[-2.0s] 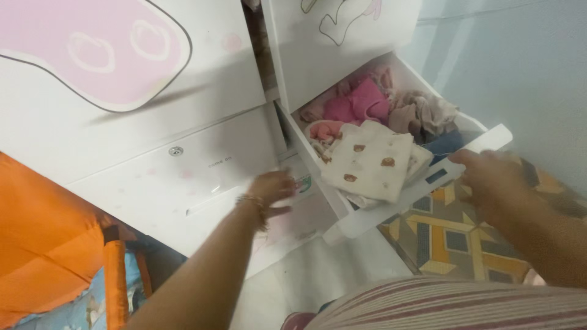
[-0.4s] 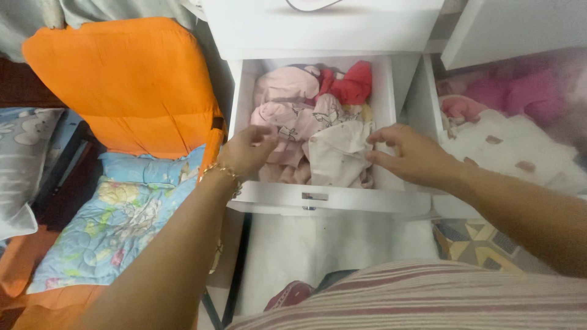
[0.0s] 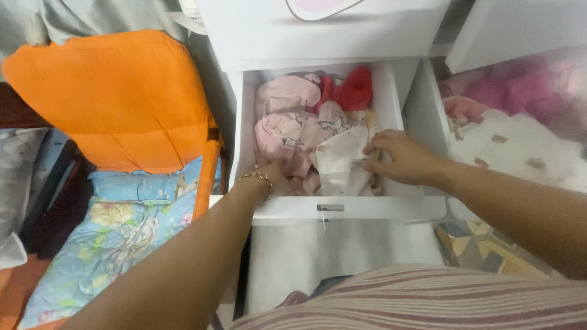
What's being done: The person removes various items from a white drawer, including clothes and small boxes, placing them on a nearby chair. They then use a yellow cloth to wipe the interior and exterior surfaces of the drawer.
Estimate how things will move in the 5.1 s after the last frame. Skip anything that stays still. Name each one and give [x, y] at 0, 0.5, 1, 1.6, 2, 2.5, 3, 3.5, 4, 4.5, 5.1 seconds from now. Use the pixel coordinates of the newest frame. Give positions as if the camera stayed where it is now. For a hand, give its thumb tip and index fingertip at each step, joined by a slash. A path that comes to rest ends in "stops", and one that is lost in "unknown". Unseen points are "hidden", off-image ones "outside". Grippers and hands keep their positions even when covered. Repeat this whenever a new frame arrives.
white baby garment: [344, 162] [339, 158] [340, 162] [286, 130] [299, 142] [300, 141] [297, 139] [298, 139] [301, 139] [323, 123] [291, 121]
bundle of pale pink clothes: [293, 145] [293, 145] [299, 141] [319, 163] stops
left hand: [301, 188]/[284, 160] [296, 179]/[286, 161] [285, 165]/[273, 136] [275, 124]/[248, 99] [300, 178]/[292, 145] [298, 180]/[293, 145] [305, 177]/[290, 144] [292, 167]/[288, 143] [278, 109]/[291, 109] [295, 100]/[309, 107] [269, 114]/[260, 94]
right hand: [367, 167]/[369, 154] [360, 162]/[362, 159] [346, 155]/[357, 116] [329, 113]/[336, 117] [333, 121]/[327, 120] [320, 85]/[320, 81] [338, 75]/[339, 79] [394, 128]/[393, 137] [378, 112]/[375, 120] [349, 82]/[326, 108] [350, 88]/[349, 94]

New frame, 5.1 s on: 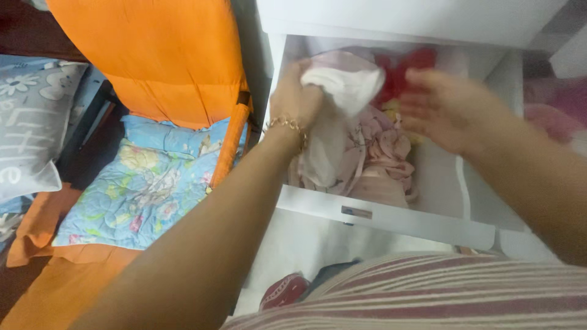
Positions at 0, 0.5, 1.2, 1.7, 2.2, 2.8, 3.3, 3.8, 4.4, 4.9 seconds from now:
white baby garment: [338, 105] [329, 134] [300, 124] [307, 91] [182, 125] [14, 170] [79, 271] [87, 273] stops
bundle of pale pink clothes: [371, 156] [354, 152] [346, 158] [352, 137] [357, 111] [93, 221] [129, 271] [112, 247] stops
bundle of red, pink and yellow clothes: [394, 73] [394, 73] [394, 73] [394, 73] [394, 73] [394, 73] [394, 73] [394, 73] [370, 97] [353, 102]
left hand: [311, 91]/[304, 66] [338, 131]/[303, 106] [304, 130]/[314, 136] [311, 98]/[329, 90] [246, 46]/[270, 27] outside/[3, 169] [102, 244]/[84, 238] [165, 199]/[171, 185] [293, 97]/[297, 86] [329, 132]/[323, 128]
right hand: [414, 75]/[410, 83] [370, 138]/[364, 157] [336, 134]/[335, 155] [346, 115]/[336, 141] [357, 35]/[324, 46] [22, 195]/[36, 206] [93, 202]/[108, 203] [339, 110]/[345, 105] [359, 110]/[365, 110] [382, 87]/[388, 84]

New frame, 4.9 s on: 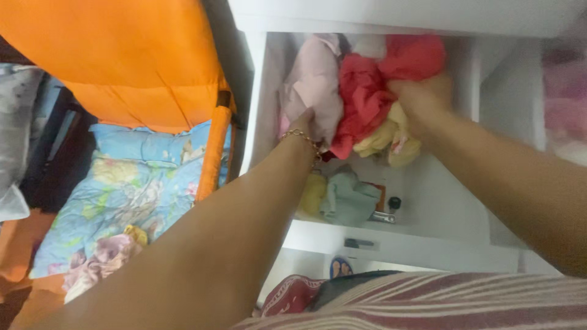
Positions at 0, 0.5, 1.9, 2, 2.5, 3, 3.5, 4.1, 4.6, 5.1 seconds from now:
bundle of red, pink and yellow clothes: [362, 101] [389, 116] [27, 325] [32, 316] [102, 306] [88, 283] stops
mint green cloth: [350, 197] [350, 197] hidden hidden hidden hidden [340, 164] [226, 151] [60, 239] [60, 300]
pale yellow cloth: [313, 194] [313, 194] [313, 194] [313, 194] [313, 194] [313, 194] [313, 194] [297, 182] [125, 277] [101, 306]
left hand: [336, 132]/[327, 127] [346, 135]/[333, 131] outside outside [103, 275]/[113, 273] [157, 195]/[162, 187] [292, 104]/[284, 73] [246, 96]/[254, 90] [132, 172]/[176, 165] [54, 287]/[69, 290]
right hand: [392, 82]/[397, 78] [417, 86]/[402, 94] [9, 292]/[28, 278] [14, 294]/[35, 267] [118, 196]/[128, 182] [392, 148]/[375, 127] [346, 143]/[345, 132] [317, 181]/[324, 172] [172, 146]/[177, 140] [176, 168]/[183, 161]

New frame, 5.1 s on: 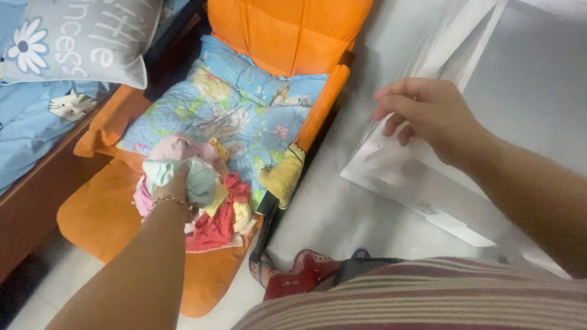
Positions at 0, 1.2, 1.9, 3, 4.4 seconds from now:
mint green cloth: [183, 179] [295, 173] stops
pale yellow cloth: [215, 197] [262, 185] stops
white display box with red bracelet: hidden [502, 115] [513, 96] [487, 63] [489, 80]
red envelopes: [540, 188] [540, 188] [481, 192] [559, 77] [542, 87]
yellow-orange packet: hidden [518, 202] hidden [504, 125] [499, 125]
left hand: [185, 166]/[180, 176] [513, 100]/[489, 59] [513, 101]/[488, 94] [504, 75]/[457, 71] [492, 71]/[457, 73]
right hand: [388, 101]/[381, 99] [509, 126]/[511, 120] [475, 207]/[477, 204] [483, 203]/[491, 197] [542, 66]/[530, 59]

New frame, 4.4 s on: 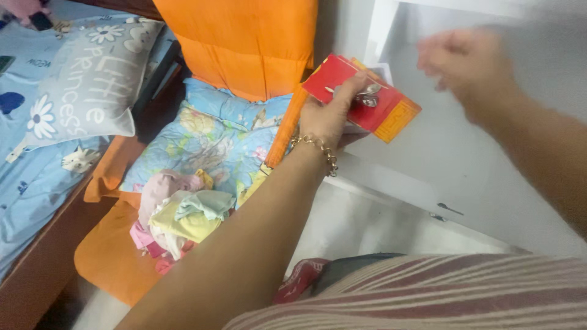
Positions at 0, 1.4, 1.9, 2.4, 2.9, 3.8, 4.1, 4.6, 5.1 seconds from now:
white display box with red bracelet: [371, 81] [423, 96] [458, 115] [514, 91] [510, 66] [523, 94] [475, 92] [455, 89] [462, 117]
red envelopes: [353, 92] [382, 109] [416, 113] [422, 121] [437, 144] [402, 110] [436, 116] [448, 127] [442, 133]
yellow-orange packet: [396, 119] [422, 140] [447, 159] [535, 126] [481, 132] [430, 110] [446, 182] stops
metal nail clipper: [363, 95] [385, 121] [416, 122] [412, 118] [388, 183] hidden hidden hidden hidden
silver bangle: hidden [463, 80] [475, 110] [584, 118] [552, 100] [573, 112] [522, 103] [484, 119] hidden
left hand: [361, 74]/[350, 77] [389, 101]/[388, 101] [418, 95]/[417, 98] [417, 100]/[428, 89] [455, 114]/[465, 121] [416, 95]/[425, 90] [448, 102]/[464, 87] [440, 51]/[474, 68] [493, 80]/[458, 95]
right hand: [427, 56]/[421, 50] [465, 84]/[461, 86] [481, 102]/[466, 112] outside/[572, 117] [557, 88]/[563, 90] [578, 110]/[567, 113] [531, 99]/[520, 109] [488, 108]/[478, 125] [520, 96]/[506, 107]

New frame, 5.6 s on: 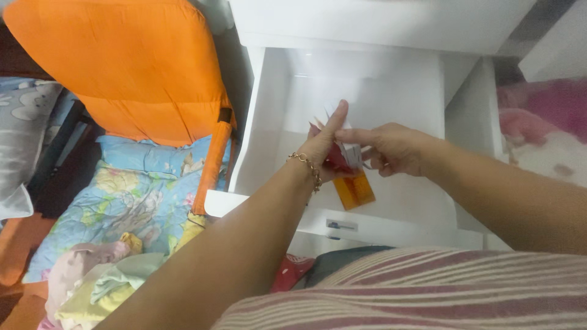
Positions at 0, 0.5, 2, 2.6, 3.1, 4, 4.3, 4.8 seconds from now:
white display box with red bracelet: [344, 142] [344, 115] [308, 94] [334, 105] [325, 114] [320, 123] [322, 118] [316, 125]
red envelopes: [334, 154] [304, 194] stops
silver bangle: hidden hidden [350, 110] [369, 94] [365, 102] [354, 108] [363, 100] [386, 99]
left hand: [344, 102]/[334, 124] [324, 100]/[310, 108] [295, 79]/[320, 87] [339, 154]/[327, 66] [313, 109]/[324, 89] [317, 113]/[343, 109] [310, 107]/[336, 98] [283, 92]/[326, 88]
right hand: [336, 133]/[355, 156] [334, 117]/[355, 139] [323, 116]/[331, 107] [342, 107]/[344, 110] [331, 115]/[335, 124] [325, 119]/[329, 125] [331, 117]/[333, 119] [387, 77]/[384, 90]

